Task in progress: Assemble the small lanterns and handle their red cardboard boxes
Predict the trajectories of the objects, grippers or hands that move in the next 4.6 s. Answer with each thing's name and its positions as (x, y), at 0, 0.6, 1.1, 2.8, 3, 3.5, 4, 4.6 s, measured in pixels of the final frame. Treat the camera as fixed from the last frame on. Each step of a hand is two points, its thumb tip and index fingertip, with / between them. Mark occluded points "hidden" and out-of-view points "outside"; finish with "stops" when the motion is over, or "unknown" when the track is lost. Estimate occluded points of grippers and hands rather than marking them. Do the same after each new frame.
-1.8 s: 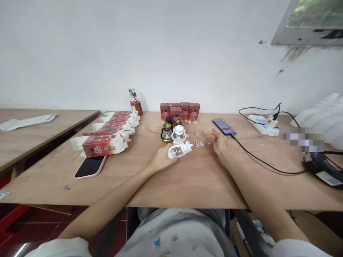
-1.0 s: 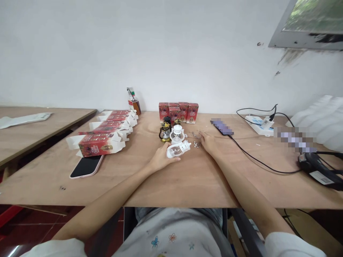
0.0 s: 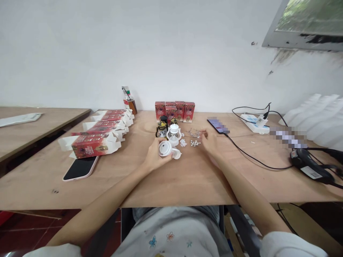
small white lantern: (168, 150) (166, 151) (167, 152) (162, 147) (163, 147) (165, 151) (165, 152) (162, 151)
left hand: (171, 153)/(166, 142) (172, 151)/(172, 144) (172, 152)/(173, 146) (164, 148)/(166, 143) (166, 149)/(167, 144) (171, 151)/(170, 146) (172, 151)/(170, 147) (168, 151)/(171, 149)
right hand: (203, 136)/(199, 132) (176, 155)/(174, 152) (175, 154)/(173, 155) unknown

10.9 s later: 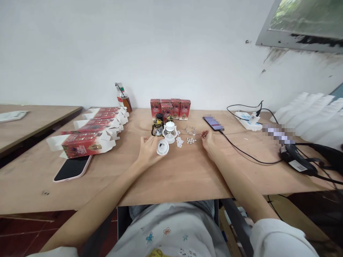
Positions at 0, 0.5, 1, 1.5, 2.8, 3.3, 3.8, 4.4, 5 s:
small white lantern: (160, 146) (161, 146) (139, 140) (148, 137) (155, 135) stops
red cardboard lantern box: (167, 111) (167, 111) (167, 111) (167, 111) (167, 111) (166, 110) (175, 112) (191, 115) (173, 143)
left hand: (165, 149)/(162, 141) (164, 148)/(163, 141) (153, 143)/(158, 141) (159, 148)/(168, 139) unknown
right hand: (207, 128)/(206, 131) (204, 130)/(199, 130) (203, 129)/(196, 130) (203, 128)/(197, 130) (177, 124)/(173, 124) (165, 112)/(167, 106) unknown

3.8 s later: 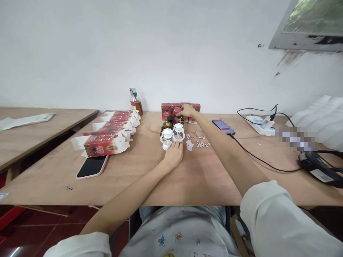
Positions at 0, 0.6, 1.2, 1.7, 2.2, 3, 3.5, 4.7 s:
red cardboard lantern box: (186, 115) (203, 119) (185, 146) (184, 146) (182, 146) stops
left hand: (180, 151)/(182, 146) (192, 156)/(188, 147) (181, 152)/(176, 143) (180, 150)/(175, 141) (174, 146)/(173, 142) (170, 142)/(173, 140) (173, 144)/(175, 143) (171, 143)/(174, 140)

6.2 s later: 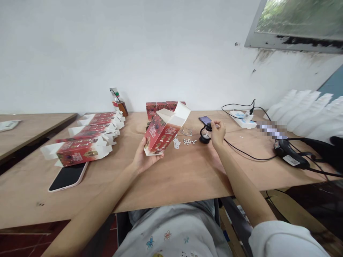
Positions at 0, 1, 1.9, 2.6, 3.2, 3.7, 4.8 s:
red cardboard lantern box: (161, 133) (175, 133) (178, 136) (173, 138) (179, 136) (177, 136) (180, 134)
left hand: (147, 136)/(160, 140) (168, 152)/(169, 147) (165, 150)/(165, 139) (169, 159)/(167, 146) (167, 158)/(169, 145) (169, 155)/(165, 145) (167, 157)/(166, 140)
right hand: (213, 122)/(213, 124) (179, 141)/(174, 143) (173, 151)/(172, 145) (172, 153)/(174, 142) (177, 148)/(179, 142) (177, 148)/(176, 143) (182, 142)/(180, 139)

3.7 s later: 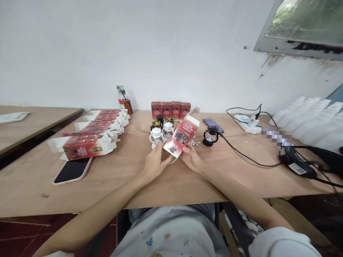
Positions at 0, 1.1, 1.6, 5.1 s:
left hand: (172, 156)/(168, 145) (171, 157)/(170, 140) (176, 164)/(170, 138) unknown
right hand: (181, 149)/(180, 144) (187, 143)/(185, 139) (183, 146)/(181, 138) (205, 133)/(207, 122)

